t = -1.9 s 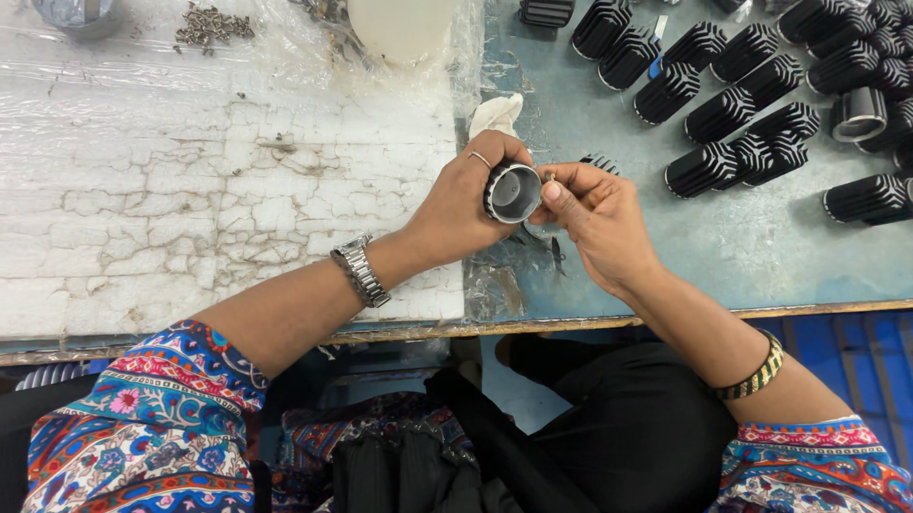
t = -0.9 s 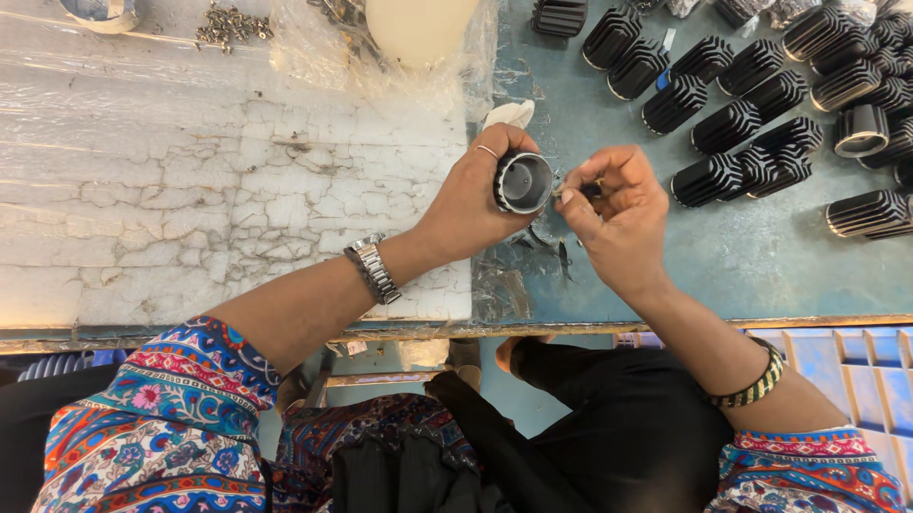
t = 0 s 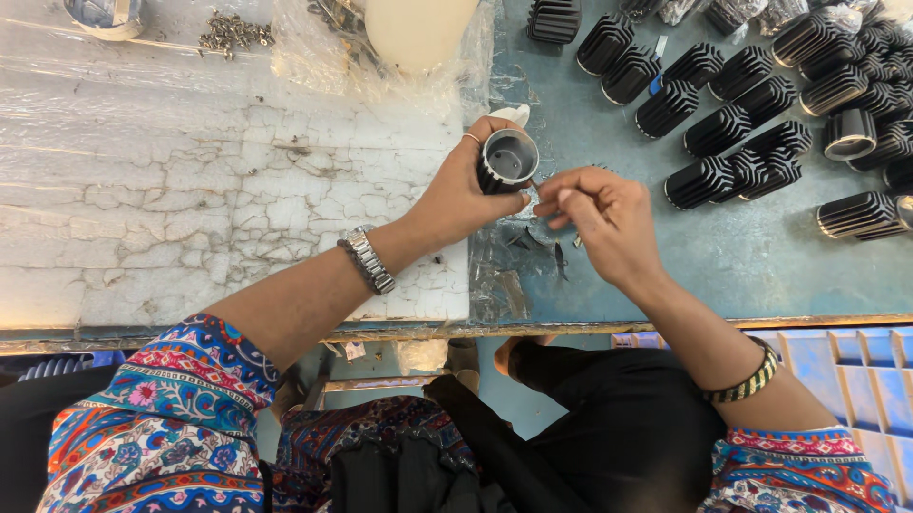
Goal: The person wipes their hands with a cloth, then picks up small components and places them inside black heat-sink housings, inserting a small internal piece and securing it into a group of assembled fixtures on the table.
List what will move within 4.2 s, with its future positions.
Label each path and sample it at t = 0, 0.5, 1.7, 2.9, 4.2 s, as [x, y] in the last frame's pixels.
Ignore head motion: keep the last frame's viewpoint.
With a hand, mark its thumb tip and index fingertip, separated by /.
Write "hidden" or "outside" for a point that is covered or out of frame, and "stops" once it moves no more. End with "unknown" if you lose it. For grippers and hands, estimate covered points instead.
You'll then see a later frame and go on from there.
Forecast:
right hand: [560, 190]/[545, 193] [550, 188]/[543, 172] [544, 198]/[544, 174] [534, 203]/[542, 174] [526, 204]/[544, 171]

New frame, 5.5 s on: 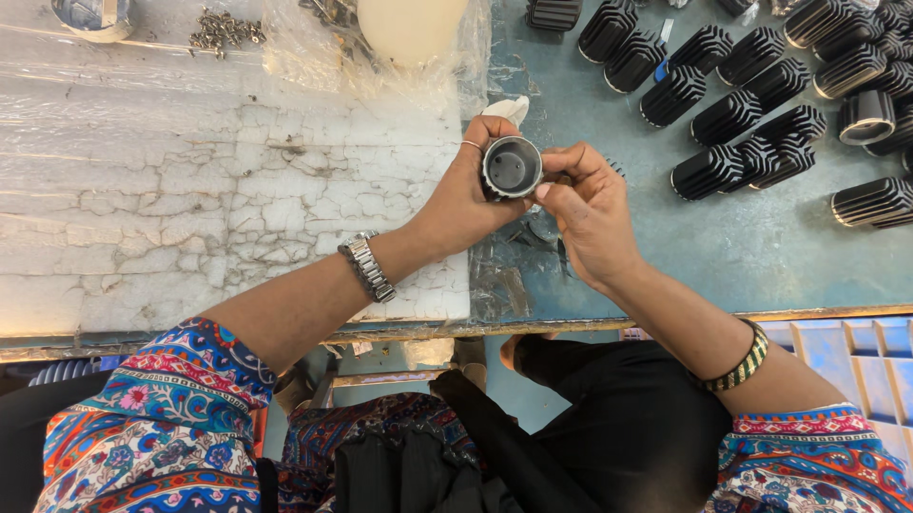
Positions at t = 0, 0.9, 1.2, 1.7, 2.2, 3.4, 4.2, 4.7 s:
black finned heat-sink housing with silver rim: [509, 168] [514, 164] [513, 171] [500, 150] [513, 169] [486, 130] [473, 111] [441, 84]
small thin metal tool: [552, 180] [548, 173] [548, 184] [533, 176] [546, 177] [557, 149] [524, 168] [512, 173]
left hand: [531, 204]/[517, 139] [531, 194]/[516, 132] [528, 195]/[518, 138] [527, 179]/[505, 122] [528, 198]/[517, 140] [512, 164]/[487, 104] [500, 143]/[473, 83] [480, 115]/[441, 52]
right hand: [540, 190]/[543, 170] [559, 169]/[546, 166] [551, 181]/[546, 179] [555, 193]/[551, 196] [553, 180]/[546, 179] [579, 179]/[564, 167] [522, 195]/[512, 155] [519, 186]/[502, 155]

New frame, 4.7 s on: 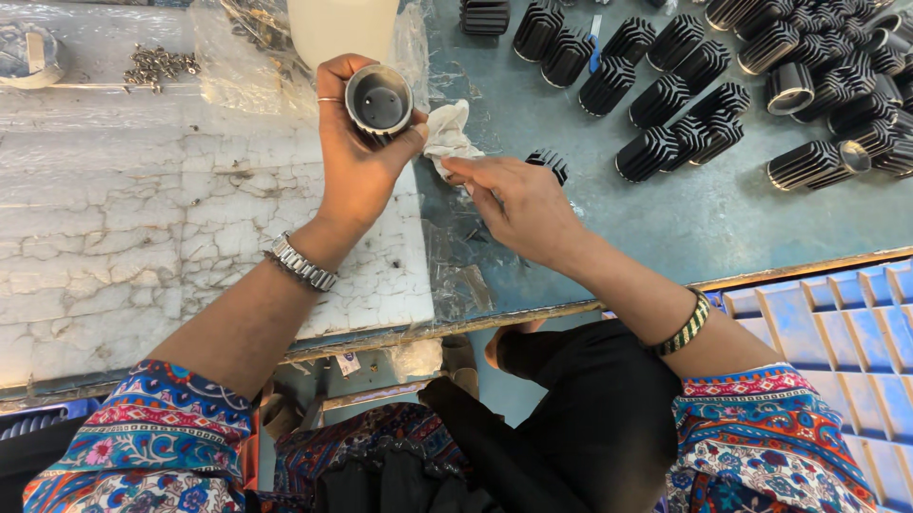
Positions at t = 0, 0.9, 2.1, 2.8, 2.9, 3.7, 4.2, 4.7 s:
black finned heat-sink housing with silver rim: [378, 104] [387, 106] outside hidden hidden [725, 424] [497, 37] [466, 35]
small thin metal tool: [459, 182] [463, 193] hidden hidden hidden [385, 167] [404, 176] hidden
left hand: [421, 129]/[374, 73] [425, 128]/[383, 74] [571, 36]/outside [542, 8]/outside [580, 63]/[601, 35] [678, 416]/[788, 446] [518, 63]/outside [489, 53]/[469, 4]
right hand: [468, 193]/[447, 166] [478, 192]/[458, 193] [449, 198]/[440, 194] [415, 204]/[414, 179] [409, 213]/[397, 185] [435, 193]/[399, 158] [436, 195]/[419, 171] [431, 209]/[420, 158]

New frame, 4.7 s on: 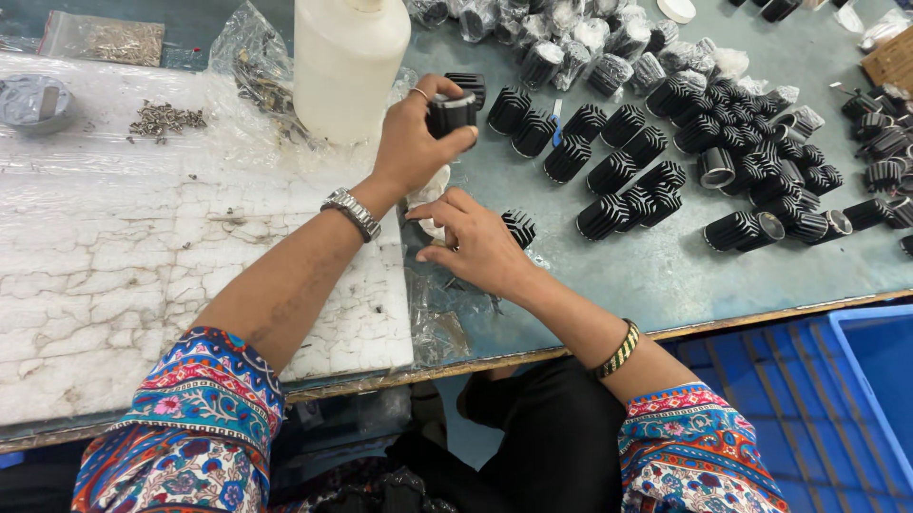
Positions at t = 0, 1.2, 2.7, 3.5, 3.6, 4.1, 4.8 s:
black finned heat-sink housing with silver rim: [452, 118] [443, 120] [439, 116] [442, 119] [440, 118] [465, 107] [552, 144]
crumpled white cloth: [432, 197] [432, 197] [441, 183] [449, 187] [447, 184] [434, 204] [434, 204]
left hand: [471, 133]/[454, 95] [462, 126]/[444, 104] [457, 121]/[441, 105] [458, 123]/[444, 106] [458, 123]/[443, 103] [482, 135]/[464, 69] [529, 146]/[581, 110]
right hand: [421, 261]/[412, 217] [454, 232]/[418, 207] [443, 227]/[437, 209] [458, 225]/[441, 197] [454, 236]/[434, 210] [428, 256]/[410, 211] [408, 259]/[431, 235]

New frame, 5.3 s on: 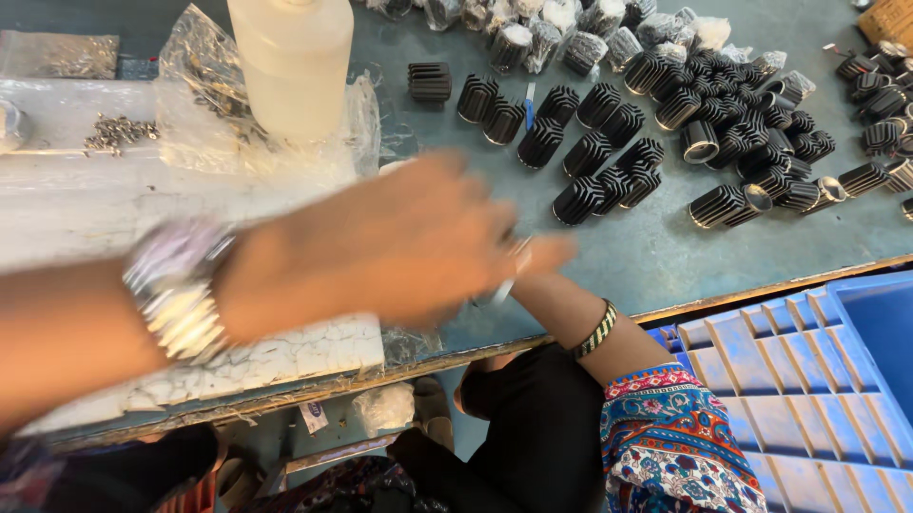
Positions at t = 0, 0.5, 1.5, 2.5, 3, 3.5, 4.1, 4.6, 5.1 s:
black finned heat-sink housing with silver rim: [482, 278] [349, 350] [339, 339] [331, 311] [468, 135] [474, 148] stops
left hand: [470, 275]/[535, 244] [319, 374]/[403, 309] [305, 353]/[383, 297] [309, 334]/[369, 272] [472, 156]/[479, 111] [473, 192]/[476, 152] [389, 229]/[414, 216] [395, 233]/[409, 217] [393, 229]/[393, 228]
right hand: [404, 241]/[400, 204] [398, 229]/[409, 216] [424, 227]/[416, 190] [490, 235]/[491, 209] [503, 312]/[502, 273] [487, 316]/[478, 282] [461, 314]/[450, 284] [450, 220]/[443, 194] [463, 230]/[445, 205]

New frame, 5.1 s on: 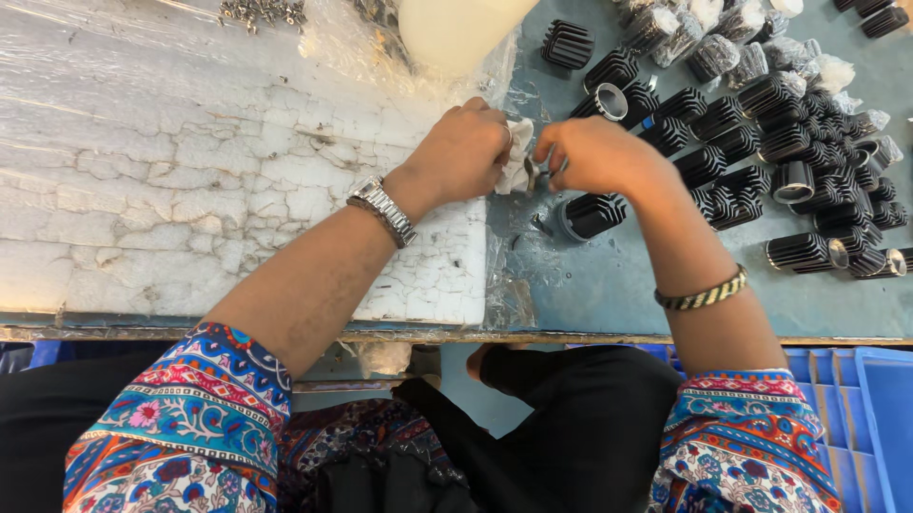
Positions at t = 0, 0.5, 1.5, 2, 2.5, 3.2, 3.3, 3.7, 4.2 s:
crumpled white cloth: [515, 155] [513, 154] [481, 153] [490, 159] [502, 162] [495, 156] stops
bunch of small dark scraps: [538, 228] [538, 228] [520, 242] [503, 244] [593, 228] [621, 265] [620, 286] [613, 297] [623, 387]
left hand: [492, 166]/[492, 165] [493, 151]/[485, 147] [473, 125]/[458, 121] [484, 135]/[476, 131] [490, 144]/[493, 141] [471, 101]/[480, 95] [461, 106]/[466, 99] [513, 287]/[521, 259] [376, 397]/[383, 374]
right hand: [558, 190]/[545, 159] [534, 201]/[536, 184] [535, 262]/[514, 221] [514, 254]/[498, 238] [598, 228]/[593, 213] [627, 270]/[627, 251] [628, 288]/[628, 269] [621, 292]/[618, 279] [635, 384]/[630, 370]

